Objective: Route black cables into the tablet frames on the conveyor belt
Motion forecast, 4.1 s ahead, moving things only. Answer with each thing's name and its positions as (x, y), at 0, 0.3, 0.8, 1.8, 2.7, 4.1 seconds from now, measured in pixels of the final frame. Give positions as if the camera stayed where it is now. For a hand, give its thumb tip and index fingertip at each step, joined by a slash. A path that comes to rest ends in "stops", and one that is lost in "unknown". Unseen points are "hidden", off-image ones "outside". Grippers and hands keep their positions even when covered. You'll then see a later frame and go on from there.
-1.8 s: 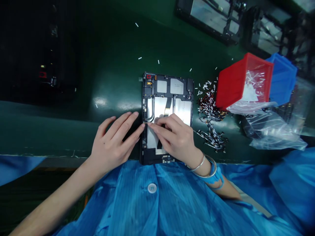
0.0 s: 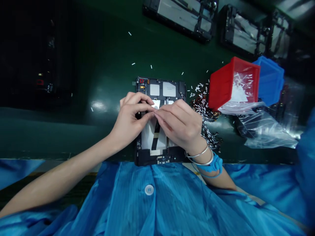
left hand: (154, 111)/(157, 116) (153, 111)/(156, 116) (153, 110)/(156, 116) (153, 111)/(155, 116) (153, 113)/(156, 118) (130, 141)/(141, 127)
right hand: (158, 116)/(152, 116) (158, 113)/(152, 114) (162, 111)/(163, 112) (154, 110)/(156, 112) (154, 111)/(156, 113) (152, 130)/(142, 126)

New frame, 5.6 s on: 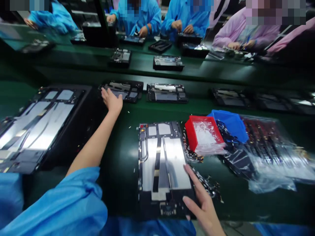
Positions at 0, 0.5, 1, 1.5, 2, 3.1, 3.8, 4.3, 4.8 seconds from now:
black tablet frame with silver panels: (162, 167) (151, 158) (158, 162) (188, 164) (172, 168) (138, 86) stops
black tablet frame with silver panels: (124, 91) (128, 87) (141, 65) (175, 89) (179, 88) (209, 100) stops
black tablet frame with silver panels: hidden hidden hidden hidden hidden (141, 140) (141, 162) (140, 177) (140, 181)
thin black cable: (146, 152) (136, 152) (138, 159) (166, 153) (151, 164) hidden hidden hidden hidden
left hand: (120, 98)/(110, 88) (113, 79)/(108, 79) (118, 58)/(117, 62) (157, 82)/(155, 85) (168, 84)/(168, 88) (124, 192)/(131, 187) (137, 131)/(137, 126) (140, 140)/(140, 133) (139, 139)/(139, 132)
right hand: (184, 193)/(183, 167) (170, 186)/(165, 166) (184, 192)/(175, 161) (224, 206)/(212, 167) (201, 204)/(192, 163) (156, 142)/(157, 133) (162, 157)/(161, 147) (216, 180)/(211, 179) (210, 178)/(208, 183)

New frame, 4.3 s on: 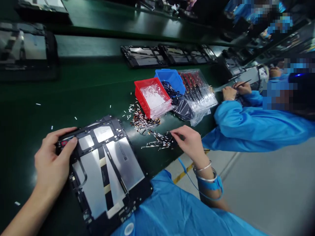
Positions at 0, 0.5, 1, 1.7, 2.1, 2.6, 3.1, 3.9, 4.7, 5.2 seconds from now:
black tablet frame with silver panels: (106, 174) (108, 176) (104, 182) stops
thin black cable: hidden hidden hidden hidden hidden (132, 144) (124, 137) (115, 131) (115, 132) (118, 131)
left hand: (75, 138)/(74, 128) (73, 138)/(73, 128) (109, 135)/(112, 124) (124, 144)/(132, 138) (127, 148)/(136, 142) (133, 147)/(134, 156) (119, 141)/(134, 137) (116, 136)/(126, 135) (119, 134)/(124, 139) (118, 135)/(121, 140)
right hand: (170, 133)/(167, 135) (168, 134)/(167, 138) (172, 130)/(170, 134) (179, 122)/(176, 125) (175, 123)/(170, 125) (136, 143)/(129, 145) (124, 139)/(118, 141) (115, 134)/(110, 135) (119, 131)/(115, 134) (153, 102)/(148, 100)

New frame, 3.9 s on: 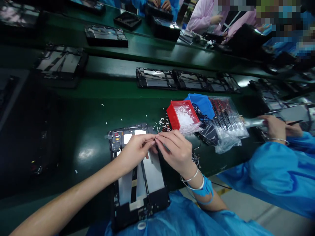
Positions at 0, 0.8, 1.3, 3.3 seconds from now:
black tablet frame with silver panels: (157, 79) (157, 79) (157, 79) (181, 76)
left hand: (156, 142)/(162, 143) (164, 142)/(162, 147) (162, 142)/(159, 146) (172, 67)/(168, 69)
right hand: (157, 140)/(155, 141) (161, 139)/(159, 141) (190, 122)/(186, 119) (192, 138)/(184, 139)

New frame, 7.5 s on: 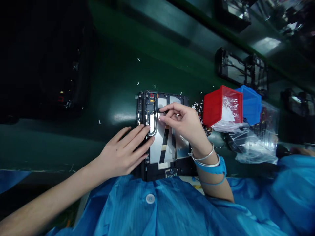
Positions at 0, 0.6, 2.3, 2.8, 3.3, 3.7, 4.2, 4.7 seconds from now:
black tablet frame with silver panels: (167, 134) (167, 134) hidden (150, 5) stops
thin black cable: hidden hidden hidden hidden (217, 144) (215, 128) (212, 122) (212, 124)
right hand: (158, 117)/(158, 114) (155, 117)/(157, 118) (210, 148)/(201, 130) (225, 149)/(221, 147) (222, 143)/(215, 144) (232, 126)/(220, 126) (218, 120)/(211, 122) (217, 117)/(213, 117)

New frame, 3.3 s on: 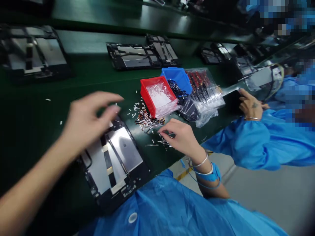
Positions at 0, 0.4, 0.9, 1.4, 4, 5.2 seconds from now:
black tablet frame with silver panels: (133, 56) (133, 56) (133, 56) (133, 56) (92, 64) (104, 166)
thin black cable: (160, 133) (136, 128) (132, 125) (132, 127) (161, 111) (88, 163)
left hand: (123, 115)/(126, 104) (136, 132)/(138, 135) (127, 129)/(136, 128) (129, 125)/(133, 130) (76, 89)/(73, 82) (78, 200)/(84, 182)
right hand: (163, 131)/(159, 134) (143, 122)/(137, 126) (132, 122)/(130, 126) (134, 118)/(131, 121) (158, 104)/(156, 102) (91, 170)/(86, 165)

